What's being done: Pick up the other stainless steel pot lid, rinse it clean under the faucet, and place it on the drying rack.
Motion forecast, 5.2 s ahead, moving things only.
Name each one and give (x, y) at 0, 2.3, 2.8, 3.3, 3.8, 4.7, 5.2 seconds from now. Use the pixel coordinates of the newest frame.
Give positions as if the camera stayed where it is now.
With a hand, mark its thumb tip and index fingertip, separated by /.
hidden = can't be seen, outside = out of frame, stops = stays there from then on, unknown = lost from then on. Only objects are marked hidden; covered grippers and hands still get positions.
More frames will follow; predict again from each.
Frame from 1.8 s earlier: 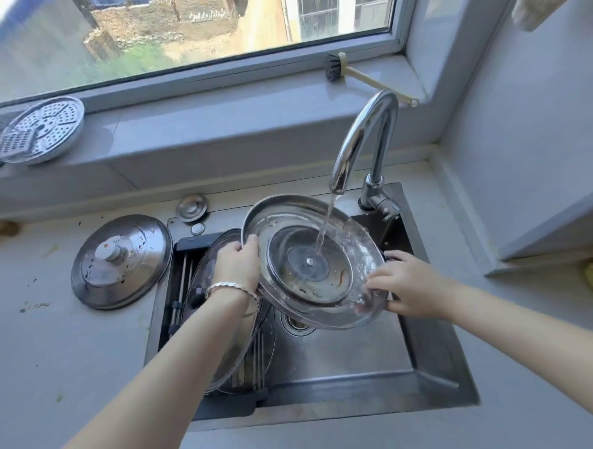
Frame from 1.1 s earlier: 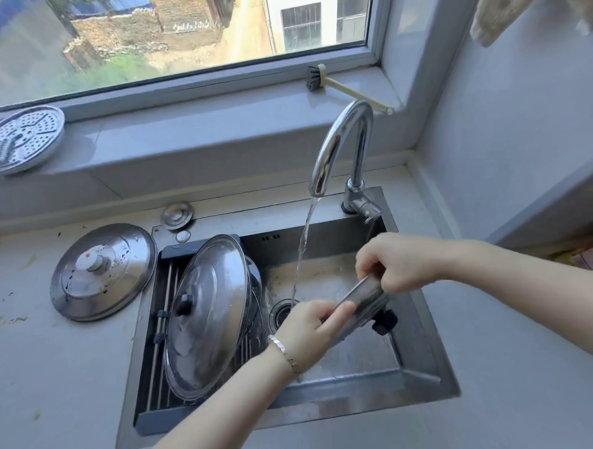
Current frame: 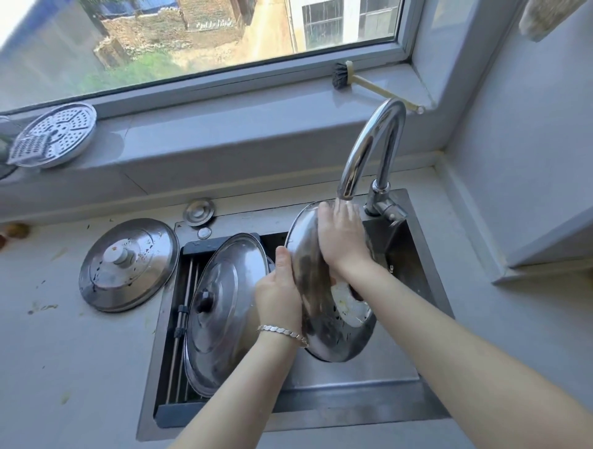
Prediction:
steel lid with glass center and dark knob: (331, 282) (296, 258) (330, 291) (299, 269) (287, 267) (358, 269) (352, 273)
left hand: (279, 245)/(295, 277) (218, 251)/(249, 257) (267, 242)/(293, 268) (222, 231)/(258, 247) (215, 239)/(248, 266) (286, 289)/(309, 297) (283, 263)/(305, 265)
right hand: (320, 200)/(328, 200) (357, 238)/(364, 231) (282, 231)/(268, 234) (312, 232)/(321, 222) (328, 214)/(318, 234) (389, 214)/(402, 205) (412, 252)/(400, 256)

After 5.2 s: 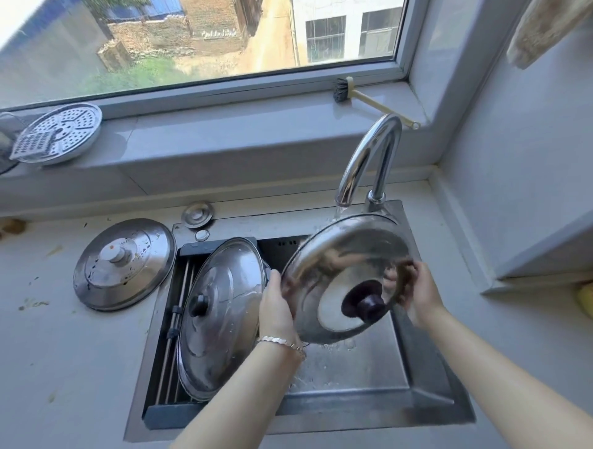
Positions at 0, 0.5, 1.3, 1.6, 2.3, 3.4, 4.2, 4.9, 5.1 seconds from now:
steel lid with glass center and dark knob: (347, 279) (361, 328) (369, 307) (338, 299) (326, 274) (277, 317) (202, 341) stops
left hand: (280, 266)/(302, 269) (337, 282)/(338, 295) (282, 281)/(293, 302) (277, 260)/(283, 278) (321, 257)/(295, 272) (177, 315)/(187, 318) (149, 353)/(157, 344) (111, 300)/(113, 305) (105, 272)/(96, 253)
right hand: (405, 261)/(393, 264) (396, 292)/(370, 318) (405, 234)/(417, 264) (380, 227)/(374, 237) (325, 321)/(338, 314) (299, 241)/(285, 236) (205, 312)/(225, 300) (192, 282)/(200, 274) (172, 273)/(177, 271)

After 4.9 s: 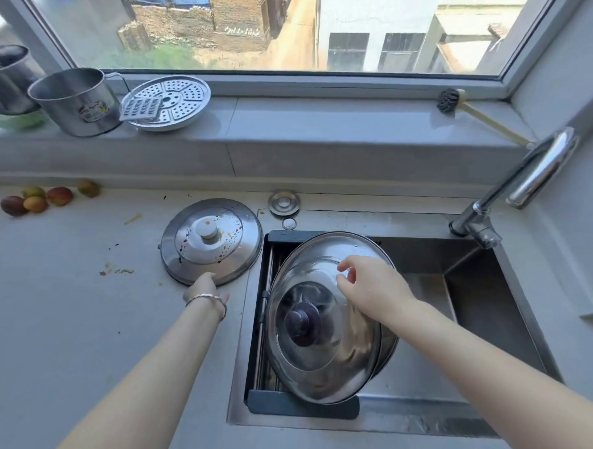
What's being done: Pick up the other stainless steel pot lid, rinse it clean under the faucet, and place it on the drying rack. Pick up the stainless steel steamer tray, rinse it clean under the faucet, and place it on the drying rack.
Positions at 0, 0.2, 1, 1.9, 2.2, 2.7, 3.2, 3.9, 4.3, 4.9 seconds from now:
stainless steel lid with white knob: (211, 242) (211, 242) (271, 246) (486, 302) (460, 275) (436, 265) (444, 272) (462, 280) (460, 267) (472, 288)
chrome faucet handle: (487, 237) (487, 237) (487, 237) (487, 237) (487, 237) (494, 232) (491, 235) (513, 234) stops
left hand: (218, 276)/(210, 282) (211, 247)/(200, 227) (274, 224)/(265, 203) (569, 333)/(505, 299) (471, 269)/(463, 271) (415, 226)/(417, 252) (414, 230)/(424, 250) (424, 234)/(442, 260) (411, 240)/(427, 260) (413, 261)/(420, 268)
right hand: (339, 267)/(336, 260) (319, 256)/(313, 254) (357, 222)/(365, 215) (500, 275)/(512, 278) (504, 234)/(491, 245) (481, 225)/(476, 237) (491, 249)/(482, 252) (439, 291)/(421, 247) (447, 291)/(427, 243) (445, 275)/(416, 233)

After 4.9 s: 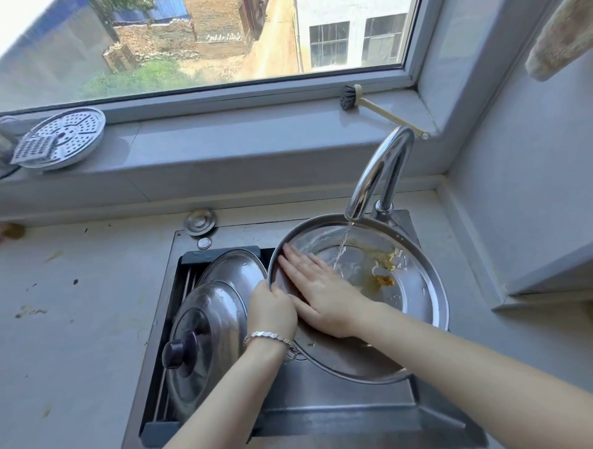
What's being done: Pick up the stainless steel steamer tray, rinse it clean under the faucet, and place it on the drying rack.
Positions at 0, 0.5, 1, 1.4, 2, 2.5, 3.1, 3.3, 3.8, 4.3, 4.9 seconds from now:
stainless steel lid with white knob: (358, 297) (336, 284) (331, 262) (317, 286) (315, 298) (328, 289) (337, 289) (320, 271) (337, 273) (313, 255) (395, 312)
left hand: (271, 281)/(282, 287) (257, 278)/(269, 299) (253, 254)/(267, 273) (266, 257)/(270, 266) (275, 247)/(268, 261) (256, 279)/(264, 292) (256, 269)/(267, 284) (243, 263)/(253, 273) (266, 257)/(280, 280) (252, 233)/(258, 255) (355, 281)/(333, 310)
right hand: (285, 296)/(276, 250) (326, 246)/(345, 215) (306, 291)/(302, 248) (339, 316)/(329, 302) (338, 321)/(350, 295) (320, 245)/(350, 234) (306, 251)/(311, 217) (342, 253)/(363, 227) (272, 277)/(269, 239) (371, 356)/(351, 325) (380, 322)/(388, 303)

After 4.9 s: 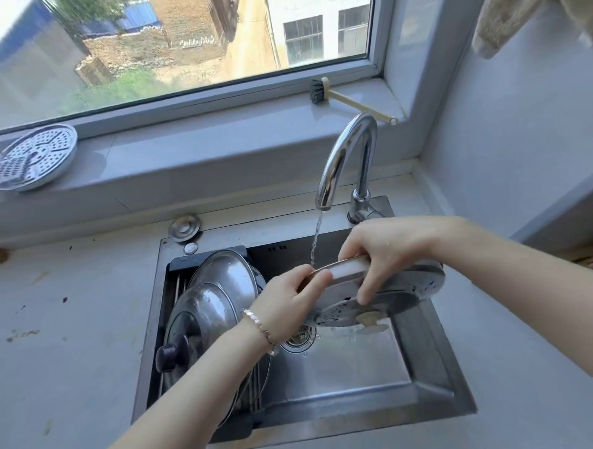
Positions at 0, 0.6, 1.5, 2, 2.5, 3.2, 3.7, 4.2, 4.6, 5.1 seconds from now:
stainless steel lid with white knob: (369, 292) (306, 278) (276, 238) (288, 254) (272, 256) (285, 260) (322, 298) (311, 300) (281, 274) (283, 265)
left hand: (329, 266)/(312, 297) (261, 237)/(271, 269) (207, 230)/(233, 231) (225, 245)/(259, 252) (205, 250)/(238, 254) (212, 256)/(240, 261) (259, 257)/(286, 274) (256, 255)/(267, 274) (214, 240)/(237, 272) (216, 236)/(234, 266)
right hand: (355, 302)/(360, 284) (275, 250)/(282, 218) (285, 290)/(298, 244) (314, 242)/(339, 239) (281, 276)/(289, 242) (328, 245)/(337, 227) (273, 253)/(268, 226) (285, 226)/(272, 225) (323, 227)/(319, 229) (303, 223)/(313, 244)

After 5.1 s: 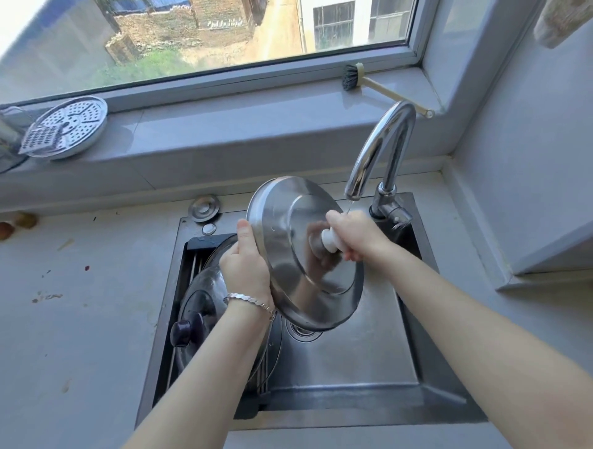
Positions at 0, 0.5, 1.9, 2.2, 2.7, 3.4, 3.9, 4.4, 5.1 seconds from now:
stainless steel lid with white knob: (305, 253) (307, 260) (364, 285) (362, 313) (372, 249) (353, 281) (338, 279) (373, 307) (376, 347)
left hand: (240, 217)/(256, 249) (232, 225)/(261, 250) (308, 220)/(328, 253) (341, 250)/(338, 257) (289, 231)/(311, 247) (300, 248)/(302, 246) (304, 261)/(298, 261) (309, 263)/(310, 266) (242, 319)/(249, 315)
right hand: (328, 212)/(337, 235) (360, 212)/(351, 237) (390, 290)/(368, 309) (391, 280)/(372, 302) (450, 190)/(432, 196) (403, 245)/(402, 238) (369, 225)/(366, 221) (365, 276)/(364, 260) (364, 301)/(349, 284)

